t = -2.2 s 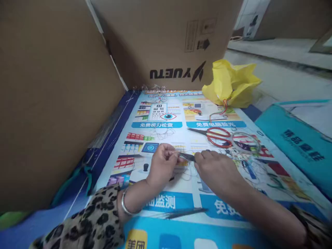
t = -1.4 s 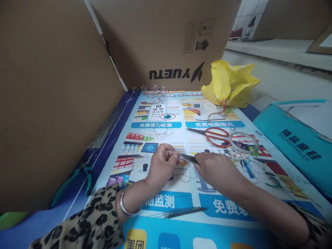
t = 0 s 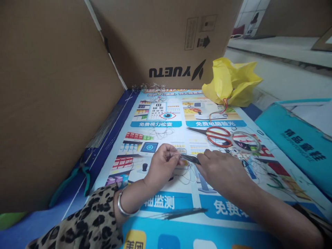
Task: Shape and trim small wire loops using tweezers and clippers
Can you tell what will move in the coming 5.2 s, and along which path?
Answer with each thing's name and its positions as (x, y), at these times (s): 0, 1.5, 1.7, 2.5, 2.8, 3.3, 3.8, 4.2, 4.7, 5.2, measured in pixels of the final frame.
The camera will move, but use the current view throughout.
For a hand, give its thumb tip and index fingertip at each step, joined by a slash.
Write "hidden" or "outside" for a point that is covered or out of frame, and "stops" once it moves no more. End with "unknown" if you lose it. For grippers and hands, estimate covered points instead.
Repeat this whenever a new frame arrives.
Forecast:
small black pliers: (191, 159) (183, 148) (182, 150) (182, 153) (184, 154) (186, 153) (184, 153) (186, 150) stops
left hand: (181, 154)/(176, 152) (174, 153)/(177, 154) (173, 153)/(177, 153) (170, 155)/(176, 154) (171, 154)/(177, 154) (171, 153)/(176, 152) stops
right hand: (199, 162)/(203, 163) (181, 151)/(180, 149) (183, 152)/(180, 151) (186, 155)/(180, 154) (187, 155)/(181, 154) (187, 154)/(181, 152) (187, 155)/(180, 152) (187, 152)/(182, 150) (184, 152)/(181, 152) (183, 150)/(181, 149)

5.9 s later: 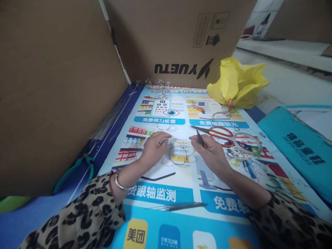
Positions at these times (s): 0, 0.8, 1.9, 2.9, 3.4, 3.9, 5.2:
small black pliers: (200, 139) (187, 146) (215, 141) (183, 208) (184, 209) (198, 183) (198, 162)
small yellow wire strip: hidden hidden hidden hidden hidden (182, 184) (185, 163)
left hand: (166, 140)/(172, 137) (170, 144)/(172, 141) (170, 144)/(173, 141) (164, 141)/(169, 141) (165, 178)/(168, 176) (172, 189)/(179, 195) (173, 165)/(176, 165)
right hand: (193, 141)/(191, 140) (186, 151)/(183, 149) (211, 150)/(212, 150) (192, 205)/(195, 208) (196, 206)/(196, 209) (204, 192)/(203, 195) (193, 169)/(197, 171)

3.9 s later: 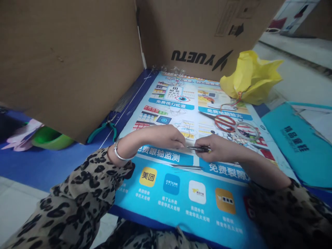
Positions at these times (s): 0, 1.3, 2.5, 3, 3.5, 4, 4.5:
small black pliers: (200, 149) (202, 135) (197, 136) (204, 129) (205, 128) (205, 127) (203, 126)
small yellow wire strip: (187, 147) (191, 135) (192, 134) (191, 135) stops
left hand: (181, 146)/(184, 152) (181, 136)/(184, 136) (186, 141)/(186, 140) (185, 133)/(187, 135) (190, 132)/(187, 133) (191, 131)/(190, 132) (190, 127)/(187, 129)
right hand: (204, 154)/(203, 157) (197, 139)/(200, 142) (199, 144)/(194, 144) (194, 141)/(195, 138) (193, 139)/(196, 137) (192, 138)/(195, 139) (193, 133)/(194, 137)

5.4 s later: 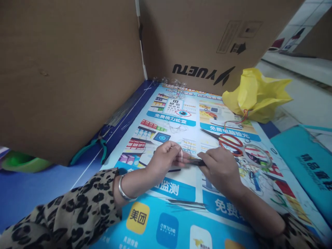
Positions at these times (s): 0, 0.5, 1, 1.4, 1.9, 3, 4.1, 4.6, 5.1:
small black pliers: (196, 162) (194, 164) (192, 165) (192, 164) (191, 165) (193, 167) (186, 168) stops
left hand: (182, 145)/(181, 150) (183, 148)/(182, 155) (183, 149)/(182, 155) (184, 149)/(181, 155) (184, 150)/(182, 155) (183, 149)/(184, 154) (187, 154)/(184, 159) (187, 155)/(186, 160) (185, 150)/(184, 158)
right hand: (199, 160)/(199, 158) (202, 160)/(200, 157) (200, 160)/(199, 157) (200, 159)/(200, 157) (201, 160)/(202, 163) (204, 162)/(200, 158) (196, 162)/(193, 158) (195, 163)/(193, 159) (196, 162)/(198, 166)

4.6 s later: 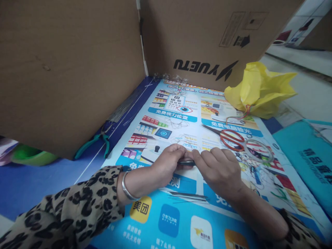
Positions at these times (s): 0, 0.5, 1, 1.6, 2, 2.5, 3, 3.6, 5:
small black pliers: (187, 163) (187, 162) (195, 169) (201, 157) (199, 159) (209, 144) (207, 144) (205, 145) (205, 146)
thin wire loop frame: (189, 143) (189, 143) (189, 143) (189, 143) (189, 143) (189, 143) (188, 146) (190, 146) (190, 151)
left hand: (188, 149)/(187, 154) (187, 144)/(186, 152) (195, 164)/(202, 163) (187, 145)/(192, 147) (190, 151)/(195, 152) (176, 129)/(178, 126) (180, 134)/(182, 132) (182, 134)/(180, 137) (188, 138)/(184, 139)
right hand: (196, 156)/(194, 153) (198, 156)/(200, 160) (195, 169)/(200, 173) (197, 159)/(202, 165) (197, 160)/(201, 164) (206, 143)/(211, 149) (207, 145)/(209, 148) (209, 146)/(209, 147) (208, 148)/(207, 147)

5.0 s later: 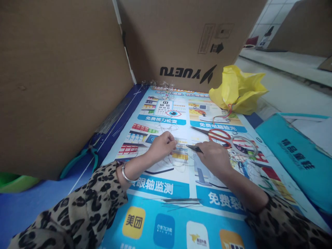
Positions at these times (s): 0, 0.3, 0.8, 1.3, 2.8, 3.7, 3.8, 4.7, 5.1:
small black pliers: (195, 148) (194, 148) (196, 148) (196, 149) (195, 149) (197, 147) (199, 147) (213, 137) (198, 145)
left hand: (177, 142)/(174, 143) (177, 143)/(175, 144) (179, 142)/(176, 144) (182, 147)/(181, 152) (184, 152)/(182, 159) (181, 147)/(179, 151) (182, 147)/(179, 151) (179, 144)/(176, 148) (178, 143)/(176, 146)
right hand: (198, 149)/(197, 148) (201, 148)/(199, 147) (198, 149)/(197, 148) (196, 149)/(196, 148) (196, 150)/(194, 148) (197, 148)/(196, 147) (196, 146)/(197, 146) (205, 140)/(201, 137) (193, 148)/(192, 141)

